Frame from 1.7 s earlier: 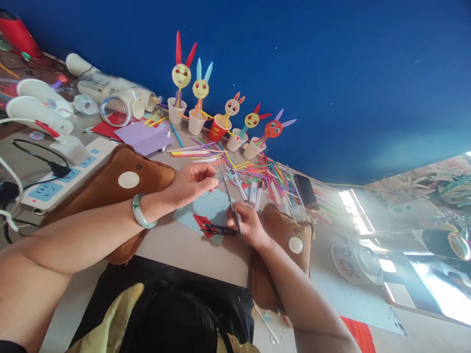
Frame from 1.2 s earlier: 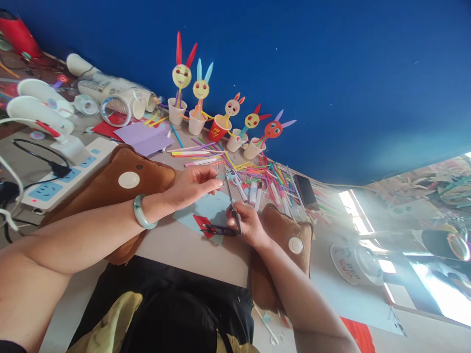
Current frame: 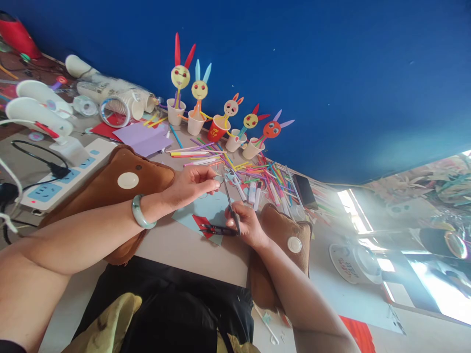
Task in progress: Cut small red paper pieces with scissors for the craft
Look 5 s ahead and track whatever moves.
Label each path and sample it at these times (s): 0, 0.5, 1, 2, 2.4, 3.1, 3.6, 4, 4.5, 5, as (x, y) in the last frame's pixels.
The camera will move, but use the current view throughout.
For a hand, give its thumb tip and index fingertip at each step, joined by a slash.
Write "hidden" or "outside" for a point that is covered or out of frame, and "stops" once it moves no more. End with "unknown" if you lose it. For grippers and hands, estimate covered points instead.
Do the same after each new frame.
black-handled scissors: (230, 205) (230, 205) (232, 205) (232, 204) (238, 201) (238, 199) (239, 197) (240, 198) (235, 202) (230, 204)
small light blue paper piece: (219, 179) (219, 179) (219, 178) (220, 176) (219, 177) (226, 206) (227, 205) (226, 206) (225, 185) (225, 184)
left hand: (222, 184)/(215, 189) (220, 183)/(214, 188) (219, 181)/(213, 186) (221, 177)/(215, 184) (221, 178)/(216, 186) (227, 210)/(221, 216) (228, 203)/(223, 211) (227, 210)/(220, 215) (228, 188)/(223, 195) (227, 187)/(223, 192)
right hand: (225, 220)/(232, 224) (226, 221)/(233, 224) (225, 221)/(233, 224) (225, 219)/(232, 223) (234, 214)/(234, 219) (226, 209)/(232, 212) (226, 208)/(232, 212) (228, 206)/(232, 211) (231, 214)/(229, 216) (227, 218)/(228, 222)

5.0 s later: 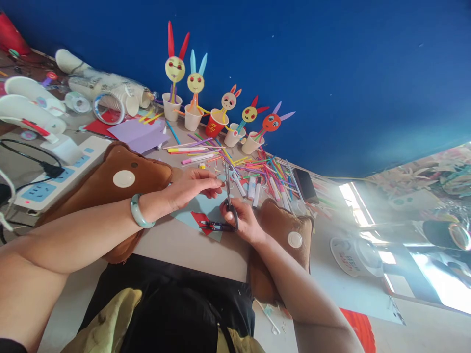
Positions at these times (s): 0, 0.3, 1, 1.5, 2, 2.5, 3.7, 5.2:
left hand: (225, 183)/(221, 188) (220, 183)/(217, 188) (221, 182)/(217, 189) (221, 182)/(217, 188) (219, 182)/(214, 187) (219, 181)/(215, 187) (217, 180)/(212, 187) (214, 183)/(211, 186)

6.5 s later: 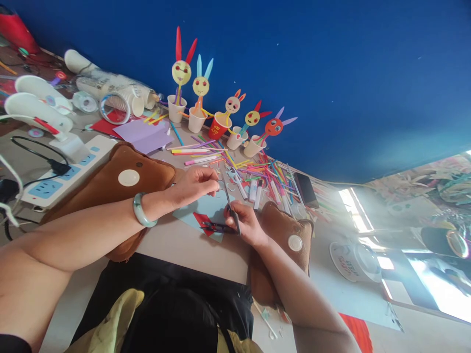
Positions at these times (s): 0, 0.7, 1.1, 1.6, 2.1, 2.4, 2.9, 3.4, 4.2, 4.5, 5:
black-handled scissors: (229, 203) (229, 203) (229, 203) (229, 203) (229, 203) (229, 203) (228, 203) (228, 203) (228, 203) (229, 203) (245, 193)
small light blue paper piece: (221, 182) (221, 182) (221, 183) (220, 181) (220, 179) (219, 179) (218, 176) (217, 175) (217, 173) (216, 172) (226, 197)
left hand: (217, 185)/(214, 192) (219, 185)/(215, 191) (219, 184)/(214, 190) (218, 183)/(214, 188) (217, 181)/(214, 186) (217, 180)/(214, 184) (216, 178)/(214, 181) (217, 176)/(213, 180) (217, 174)/(214, 179) (217, 173)/(214, 178) (230, 196)/(221, 199)
right hand: (225, 219)/(231, 223) (226, 218)/(230, 223) (226, 219)/(231, 224) (226, 219)/(231, 224) (226, 219)/(231, 224) (226, 219)/(232, 224) (226, 219)/(232, 225) (224, 218)/(232, 225) (222, 218)/(232, 225) (221, 214)/(233, 223) (230, 202)/(232, 205)

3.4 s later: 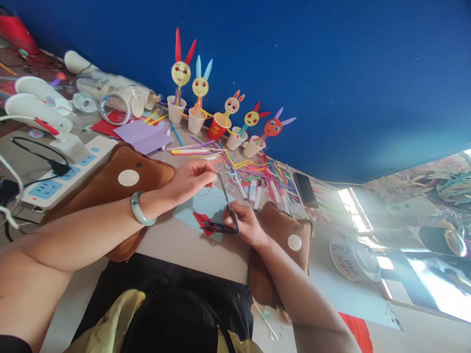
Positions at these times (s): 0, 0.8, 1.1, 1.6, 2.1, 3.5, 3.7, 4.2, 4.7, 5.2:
black-handled scissors: (228, 203) (228, 203) (228, 203) (245, 193) (244, 193) (241, 194) (242, 194) (244, 193) (241, 194) (234, 202)
small light blue paper piece: (217, 176) (216, 173) (216, 172) (226, 197) (229, 200) (229, 202) (228, 202) (227, 201) (227, 201) (227, 195)
left hand: (216, 177)/(212, 180) (216, 174)/(213, 179) (217, 173)/(214, 178) (229, 196)/(221, 199) (227, 185)/(224, 201) (229, 202)/(223, 204) (227, 205)/(222, 207) (227, 200)/(223, 205) (227, 201)/(222, 206) (228, 193)/(215, 205)
right hand: (224, 218)/(231, 225) (221, 218)/(231, 225) (221, 214)/(232, 223) (229, 202)/(231, 205) (230, 201)/(233, 204) (228, 204)/(231, 206) (229, 204)/(231, 206) (231, 203)/(231, 207) (228, 205)/(231, 207) (230, 207)/(234, 212)

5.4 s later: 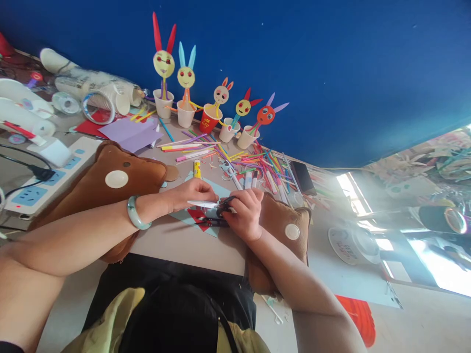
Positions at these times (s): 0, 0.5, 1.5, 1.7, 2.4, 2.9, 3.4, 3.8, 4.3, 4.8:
black-handled scissors: (218, 206) (236, 197) (239, 186) (238, 186) (238, 186) (224, 194) stops
small light blue paper piece: (217, 199) (220, 191) (223, 195) (222, 194) (221, 193) (215, 179) stops
left hand: (220, 197)/(210, 204) (221, 193)/(217, 195) (224, 197)/(220, 199) (223, 196)/(219, 199) (223, 192)/(217, 197) (216, 178)/(212, 183) (214, 177)/(209, 182) (215, 176)/(209, 183) (216, 177)/(211, 184) (218, 178)/(213, 185)
right hand: (223, 204)/(226, 209) (229, 198)/(233, 204) (224, 195)/(229, 199) (223, 196)/(228, 200) (223, 196)/(227, 201) (219, 211)/(224, 212) (219, 210)/(223, 215) stops

